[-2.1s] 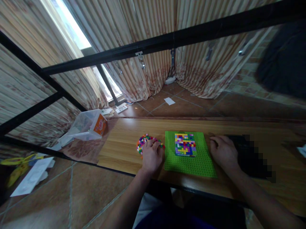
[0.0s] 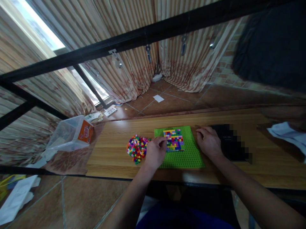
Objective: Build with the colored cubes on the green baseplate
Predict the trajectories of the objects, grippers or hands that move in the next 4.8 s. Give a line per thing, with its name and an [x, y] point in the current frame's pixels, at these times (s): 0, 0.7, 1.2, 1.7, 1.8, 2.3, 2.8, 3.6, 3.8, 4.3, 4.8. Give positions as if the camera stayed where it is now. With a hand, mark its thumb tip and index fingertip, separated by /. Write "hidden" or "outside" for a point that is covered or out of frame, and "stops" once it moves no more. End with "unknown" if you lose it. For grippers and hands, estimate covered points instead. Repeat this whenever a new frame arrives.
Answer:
left hand: [165, 142]/[170, 142] [166, 143]/[169, 141] [167, 142]/[170, 142] [168, 143]/[166, 140] [167, 142]/[166, 139] [166, 138]/[165, 138] [167, 139]/[165, 137] [151, 146]/[155, 145] [153, 144]/[154, 147] [151, 149]/[156, 149] [154, 148]/[157, 149]

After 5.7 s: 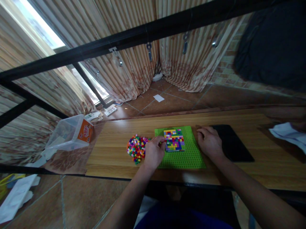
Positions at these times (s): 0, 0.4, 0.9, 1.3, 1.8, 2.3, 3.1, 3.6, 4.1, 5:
left hand: [163, 143]/[167, 142] [163, 140]/[166, 139] [165, 139]/[166, 138] [162, 138]/[164, 138] [139, 148]/[144, 147] [142, 144]/[145, 148] [154, 143]/[157, 145] [166, 143]/[169, 144] [169, 144]/[166, 141] [170, 144]/[163, 140]

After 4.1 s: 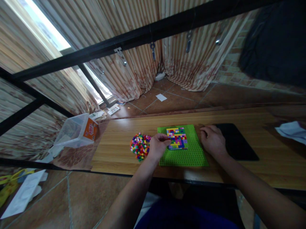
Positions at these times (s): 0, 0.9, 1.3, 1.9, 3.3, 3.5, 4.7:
small pink cube: hidden hidden [156, 151] hidden [173, 136] [173, 136] hidden
left hand: [171, 142]/[168, 139] [173, 142]/[166, 138] [147, 151]/[148, 150] [156, 148]/[159, 152] [172, 141]/[174, 140] [171, 141]/[173, 138] [170, 145]/[172, 140]

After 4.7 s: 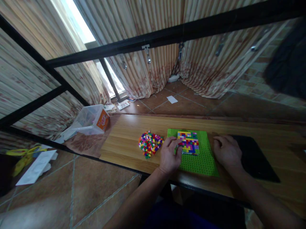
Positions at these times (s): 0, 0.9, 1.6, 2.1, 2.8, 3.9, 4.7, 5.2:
small red cube: hidden hidden [176, 148] [182, 144] [187, 142] hidden hidden hidden
left hand: [180, 147]/[183, 143] [158, 145]/[161, 145] [173, 149]/[177, 149] [179, 146]/[183, 146] [186, 144]/[189, 143] [182, 141]/[182, 137] [183, 142]/[183, 139] [162, 143]/[164, 144]

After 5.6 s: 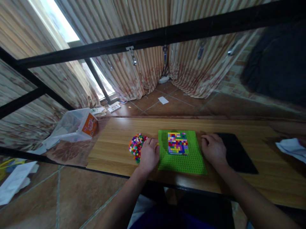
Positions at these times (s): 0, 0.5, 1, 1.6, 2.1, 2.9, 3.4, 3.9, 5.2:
left hand: [157, 146]/[160, 145] [170, 149]/[170, 151] [174, 147]/[178, 150] [179, 145]/[180, 149] [177, 146]/[180, 147] [156, 151]/[157, 145] [149, 150]/[151, 146] [158, 148]/[163, 147] [177, 147]/[180, 142]

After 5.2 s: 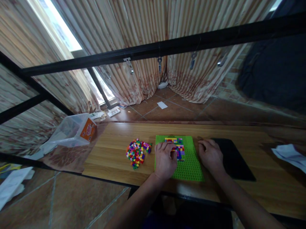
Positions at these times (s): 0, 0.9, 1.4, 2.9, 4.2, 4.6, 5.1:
left hand: [174, 152]/[177, 148] [181, 164]/[179, 151] [174, 164]/[171, 152] [146, 156]/[151, 152] [177, 150]/[182, 145] [178, 152]/[182, 145] [179, 158]/[183, 149]

